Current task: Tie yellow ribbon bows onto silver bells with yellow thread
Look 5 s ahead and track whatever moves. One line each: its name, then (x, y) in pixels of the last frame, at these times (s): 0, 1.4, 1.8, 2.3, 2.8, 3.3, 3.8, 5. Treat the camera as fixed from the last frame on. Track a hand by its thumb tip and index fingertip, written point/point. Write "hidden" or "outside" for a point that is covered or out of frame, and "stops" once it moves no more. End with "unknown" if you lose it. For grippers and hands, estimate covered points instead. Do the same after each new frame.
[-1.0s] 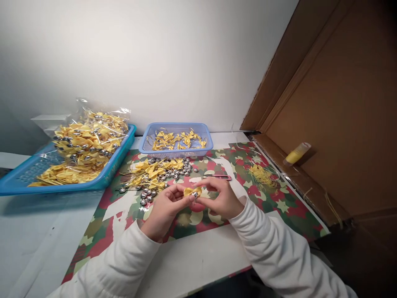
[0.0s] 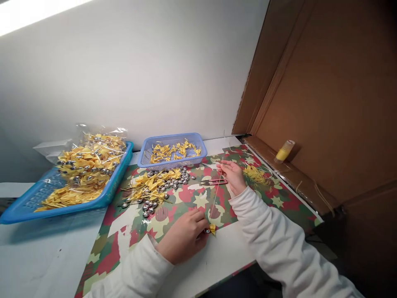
yellow ribbon bow with silver bell: (211, 228) hidden (205, 223) stops
yellow thread loop: (216, 192) hidden (184, 190) (187, 188) (186, 191) (189, 191) (189, 190) (188, 197)
left hand: (203, 232)/(210, 235) (204, 229)/(204, 233) (177, 196)/(170, 181) (176, 192)/(177, 191) (177, 193)/(177, 194) (178, 195)/(178, 197) (174, 197)/(176, 198) (184, 199)/(184, 198)
right hand: (218, 164)/(221, 164) (160, 195)/(161, 197) (187, 188)/(191, 191) (198, 186)/(198, 186) (196, 194)/(193, 193) (200, 187)/(198, 192) (203, 185)/(201, 190) (193, 194)/(196, 192)

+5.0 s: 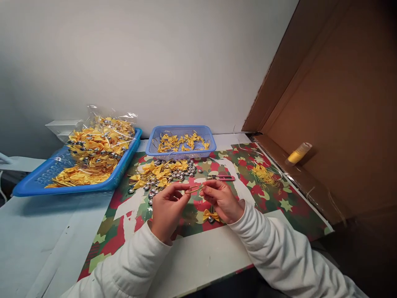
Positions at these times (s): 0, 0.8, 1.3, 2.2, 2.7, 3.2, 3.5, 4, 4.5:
yellow thread loop: (195, 189) (201, 198) (203, 199) (203, 198) (201, 201) (199, 203) (200, 201) (200, 202) (206, 191)
left hand: (191, 190)/(191, 189) (197, 194)/(197, 194) (197, 197)/(199, 195) (195, 197)/(198, 196) (198, 198)/(197, 199) (196, 198)/(197, 201) (199, 198)/(199, 205) (203, 201)/(200, 207) (207, 214)/(207, 213)
right hand: (202, 187)/(204, 185) (201, 188)/(202, 189) (201, 190)/(202, 191) (200, 192)/(205, 193) (199, 194)/(203, 196) (201, 198)/(202, 196) (203, 196)/(207, 205) (201, 200)/(213, 207) (209, 192)/(216, 198)

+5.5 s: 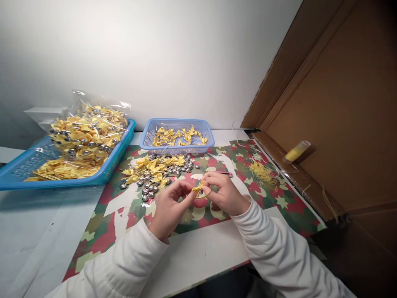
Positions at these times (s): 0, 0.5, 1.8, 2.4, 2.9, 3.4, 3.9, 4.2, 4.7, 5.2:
yellow ribbon bow with silver bell: (198, 189) (197, 190) (197, 191) (193, 194) (193, 194) (193, 195) (190, 193) (190, 193) (190, 190) (184, 187)
yellow thread loop: (203, 192) (200, 194) (197, 195) (200, 190) (197, 188) (198, 186) (194, 193) (199, 193) (196, 189) (192, 185)
left hand: (198, 191)/(194, 192) (201, 194)/(197, 191) (198, 192)/(198, 196) (197, 195)/(194, 205) (195, 196)/(191, 207) (195, 196)/(191, 207) (194, 193)/(190, 203) (191, 193)/(188, 200) (190, 190)/(186, 198) (185, 187)/(181, 195)
right hand: (202, 187)/(206, 196) (202, 189)/(204, 198) (200, 190)/(205, 199) (199, 189)/(200, 198) (200, 190)/(198, 195) (198, 190)/(197, 196) (196, 191)/(199, 198) (223, 191)/(226, 200) (196, 207)/(198, 199) (218, 186)/(227, 197)

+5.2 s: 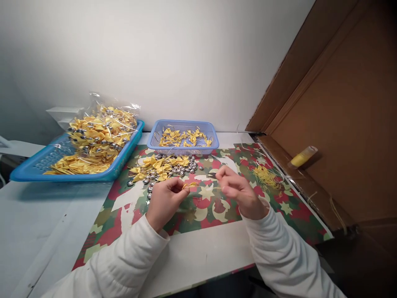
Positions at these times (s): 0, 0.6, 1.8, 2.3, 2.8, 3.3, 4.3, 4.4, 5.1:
yellow ribbon bow with silver bell: (188, 187) (177, 179) (196, 195) (195, 190) (184, 178) (188, 195) (187, 186) (187, 185) (192, 190)
yellow thread loop: (195, 185) (189, 176) (203, 190) (202, 189) (197, 186) (178, 192) (179, 184) (179, 184) (183, 189)
left hand: (189, 187)/(185, 194) (179, 178)/(177, 185) (195, 195)/(195, 201) (197, 189)/(190, 197) (184, 177)/(177, 181) (189, 193)/(180, 197) unknown
right hand: (222, 187)/(230, 199) (235, 160)/(235, 164) (227, 168)/(223, 177) (242, 170)/(236, 179) (243, 189)/(235, 201) (211, 175)/(213, 184) (212, 180)/(212, 191) (205, 193)/(208, 205) (200, 198)/(212, 206)

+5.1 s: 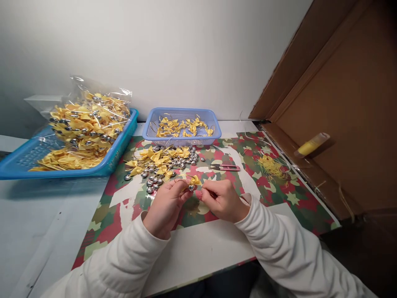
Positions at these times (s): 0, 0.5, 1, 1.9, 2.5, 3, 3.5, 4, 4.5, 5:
yellow thread loop: (184, 182) (185, 183) (185, 182) (185, 182) (184, 181) (182, 180) (184, 192) (184, 192) (184, 193) (181, 180)
right hand: (203, 191)/(216, 200) (204, 192)/(217, 200) (207, 191)/(219, 200) (207, 192)/(219, 200) (207, 189)/(213, 200) (207, 187)/(205, 192) stops

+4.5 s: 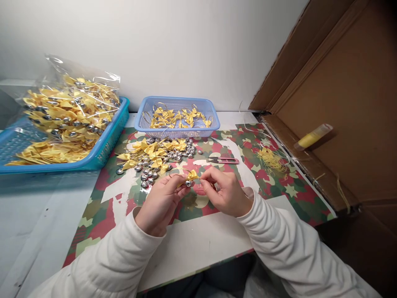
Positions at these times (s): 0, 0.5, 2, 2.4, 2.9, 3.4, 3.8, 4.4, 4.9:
yellow thread loop: (180, 187) (176, 174) (177, 179) (176, 184) (178, 178) (176, 183) (179, 185) (177, 176) (176, 181)
right hand: (204, 182)/(204, 188) (204, 182)/(204, 187) (205, 182)/(205, 188) (205, 178)/(203, 185) (205, 178)/(203, 185) (205, 178)/(202, 186) (204, 178)/(201, 185) (199, 175)/(199, 176) (199, 182)/(198, 182)

